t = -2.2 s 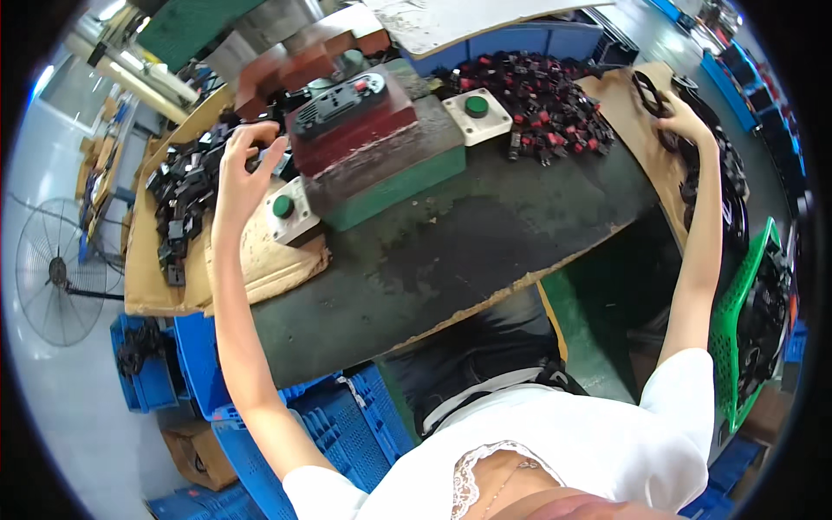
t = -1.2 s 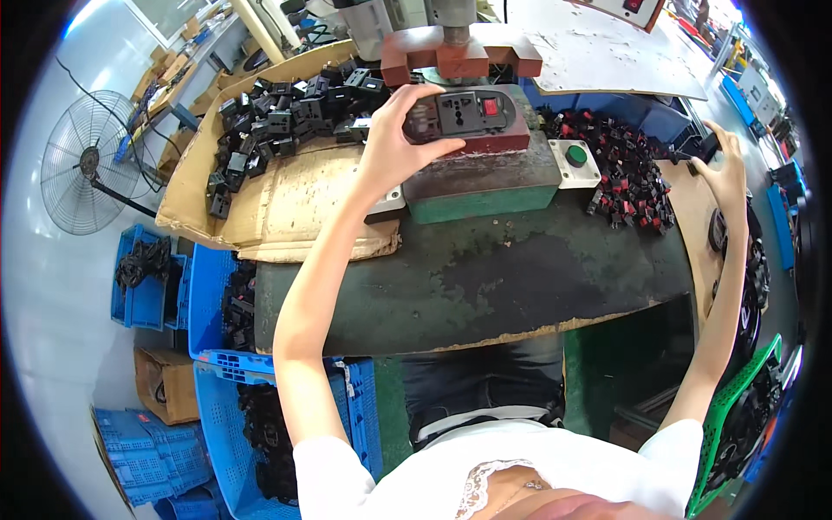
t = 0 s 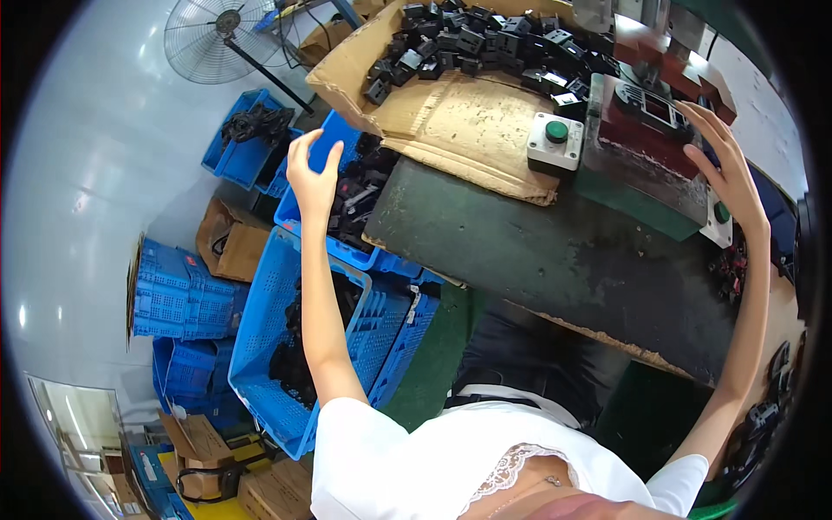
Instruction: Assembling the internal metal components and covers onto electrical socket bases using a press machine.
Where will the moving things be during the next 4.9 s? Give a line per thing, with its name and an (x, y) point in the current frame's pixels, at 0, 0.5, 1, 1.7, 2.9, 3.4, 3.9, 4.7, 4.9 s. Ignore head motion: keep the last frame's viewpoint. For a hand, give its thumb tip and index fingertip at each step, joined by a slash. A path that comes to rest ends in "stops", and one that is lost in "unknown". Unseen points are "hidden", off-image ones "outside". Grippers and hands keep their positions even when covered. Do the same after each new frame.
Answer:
black square socket insert: hidden hidden (401, 29) (518, 39) (650, 105) stops
small red rocker switch: hidden hidden hidden (745, 257) (718, 148) (678, 113) stops
left hand: (338, 143)/(322, 132) (405, 80)/(393, 60) (384, 22)/(399, 24) (515, 59)/(507, 28) (642, 115)/(643, 97) (599, 110)/(605, 96) (557, 144)/(558, 133) (558, 150)/(557, 121) (557, 149)/(558, 120)
right hand: (693, 150)/(683, 108) (778, 252)/(780, 225) (783, 274)/(784, 261) (743, 274)/(747, 257) (708, 155)/(710, 134) (680, 123)/(679, 113) (681, 121)/(681, 116) (719, 219)/(726, 207) (718, 214)/(724, 201)

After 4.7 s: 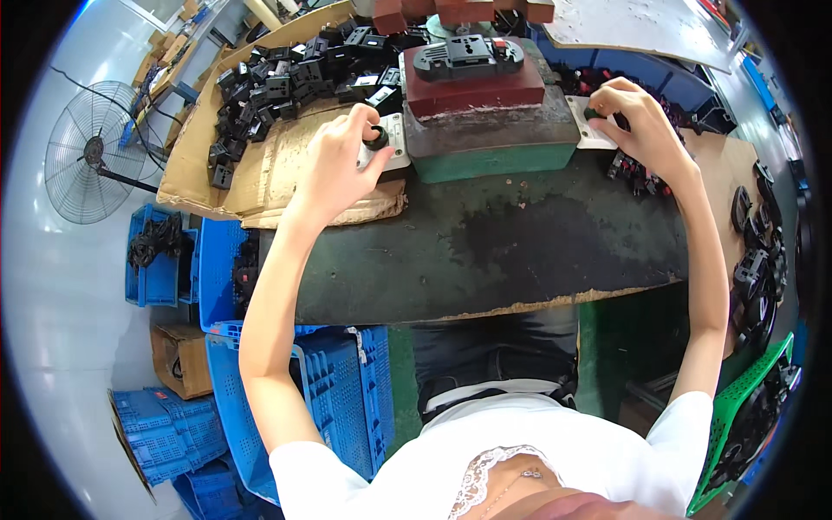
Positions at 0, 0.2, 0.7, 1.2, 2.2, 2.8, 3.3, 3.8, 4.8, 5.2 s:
black oval socket cover: (468, 57) (468, 57) (468, 57) (468, 57) (467, 52) (460, 75) (451, 103) (347, 175) hidden hidden
black oval socket cover: hidden hidden hidden (737, 208) (730, 200) (721, 175) (724, 143) (458, 62) (466, 59) (466, 59)
black square socket insert: (467, 49) (467, 49) (467, 49) (467, 49) (470, 51) (463, 68) (446, 93) (346, 175) hidden hidden
small red rocker switch: (499, 48) (499, 48) (499, 48) (499, 48) (503, 48) (500, 56) (494, 81) (388, 157) hidden hidden
left hand: (389, 150)/(375, 124) (388, 151)/(374, 123) (384, 149)/(371, 133) (381, 100)/(369, 111) (469, 82)/(451, 32) (461, 104)/(441, 62) (444, 128)/(432, 95) (359, 214)/(317, 144) (290, 168)/(288, 146) (356, 75)/(339, 119)
right hand: (599, 122)/(600, 107) (596, 118)/(595, 101) (610, 124)/(610, 104) (751, 207)/(751, 203) (745, 206)/(738, 200) (722, 172)/(726, 171) (714, 144)/(725, 121) (488, 89)/(460, 61) (624, 76)/(617, 68) (661, 85)/(657, 84)

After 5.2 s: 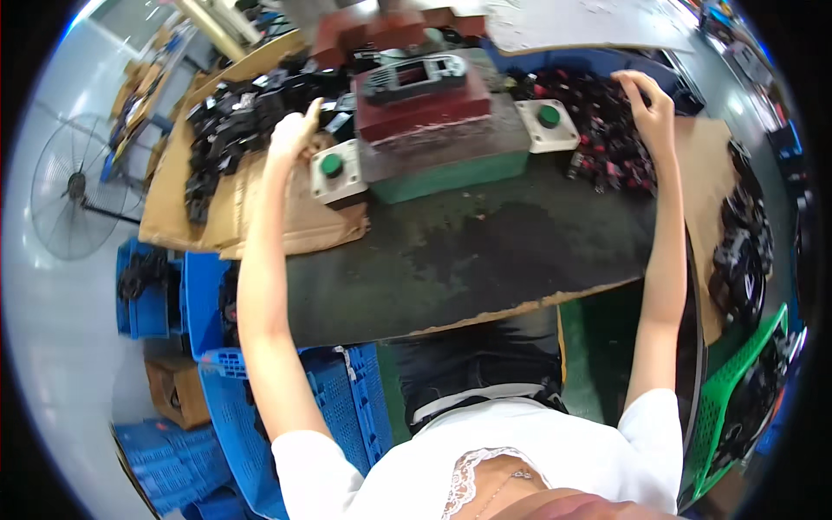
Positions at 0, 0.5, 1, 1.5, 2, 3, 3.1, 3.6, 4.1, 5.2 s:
black square socket insert: hidden hidden (319, 105) (300, 63) (409, 60) (421, 70) stops
small red rocker switch: hidden hidden hidden (586, 137) (591, 106) (456, 54) (457, 57) (459, 57) (458, 60) (452, 64)
left hand: (323, 98)/(311, 142) (335, 96)/(315, 121) (333, 100)/(317, 116) (311, 72)/(285, 53) (405, 77)/(394, 48) (358, 143)/(353, 121) (354, 162)/(347, 138) (352, 172)/(346, 164) (351, 175)/(348, 167) (343, 171)/(341, 171)
right hand: (625, 80)/(621, 79) (603, 100)/(604, 93) (607, 110)/(608, 105) (589, 146)/(581, 129) (592, 113)/(606, 109) (460, 62)/(453, 48) (467, 62)/(459, 48) (469, 65)/(459, 50) (469, 60)/(460, 51) (567, 127)/(570, 116)

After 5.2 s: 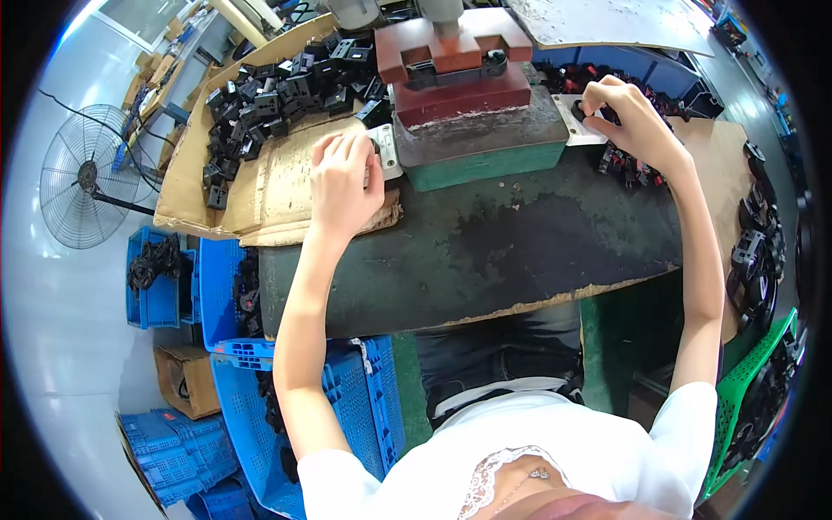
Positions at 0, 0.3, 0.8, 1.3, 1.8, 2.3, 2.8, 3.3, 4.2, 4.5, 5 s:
black oval socket cover: (455, 70) (455, 70) (445, 66) (429, 66) (364, 134) (282, 199) (226, 260) hidden hidden hidden hidden
black oval socket cover: hidden hidden hidden hidden (743, 149) (468, 88) (452, 61) stops
black square socket insert: (453, 57) (453, 57) (449, 61) (434, 64) (364, 137) (265, 214) (217, 267) hidden hidden hidden hidden
black square socket insert: hidden hidden hidden hidden hidden hidden hidden hidden (242, 90) (243, 92) (285, 73)
small red rocker switch: (483, 53) (481, 54) (470, 56) (455, 50) (403, 117) (280, 169) (229, 235) hidden hidden hidden hidden
left hand: (370, 158)/(368, 157) (378, 136)/(367, 132) (439, 91)/(418, 56) (424, 96)/(403, 52) (363, 157)/(336, 117) (305, 227)/(259, 206) (258, 270)/(206, 255) (215, 296)/(185, 275) (254, 113)/(251, 97) (242, 102)/(236, 101) (285, 89)/(278, 74)
right hand: (594, 120)/(598, 110) (595, 120)/(598, 111) (711, 112)/(709, 106) (744, 213)/(746, 204) (741, 161)/(748, 153) (491, 115)/(463, 74) (469, 73)/(444, 51) (607, 71)/(591, 58) (653, 71)/(645, 68) (627, 118)/(624, 108) (617, 129)/(620, 114)

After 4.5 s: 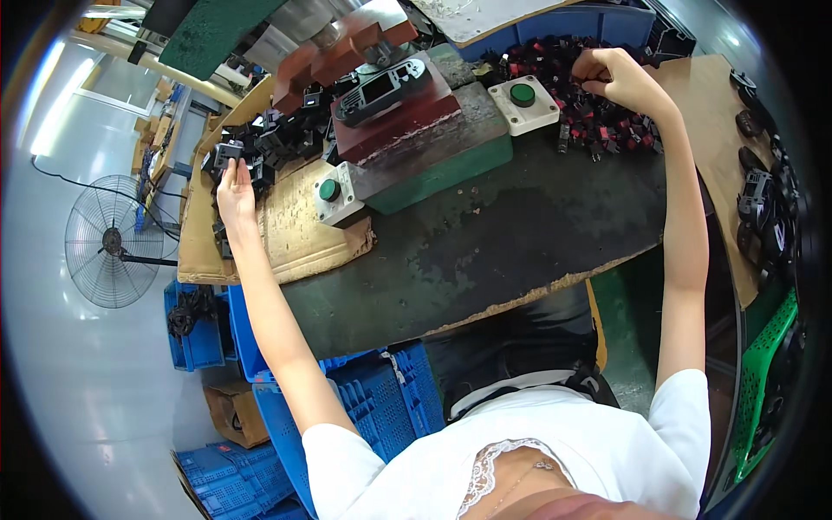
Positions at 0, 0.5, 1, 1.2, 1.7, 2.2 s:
black square socket insert: (230, 153) (256, 132) (283, 130) (295, 108) (376, 82) (381, 82)
small red rocker switch: hidden (573, 91) (521, 50) (447, 45) (407, 60) (406, 65)
left hand: (232, 162)/(226, 162) (260, 147)/(252, 134) (289, 136)/(287, 131) (302, 113)/(295, 94) (370, 93)/(353, 66) (381, 105)/(372, 80)
right hand: (586, 83)/(581, 73) (578, 98)/(578, 81) (527, 51)/(515, 41) (455, 54)/(443, 38) (413, 68)/(407, 51) (411, 72)/(406, 60)

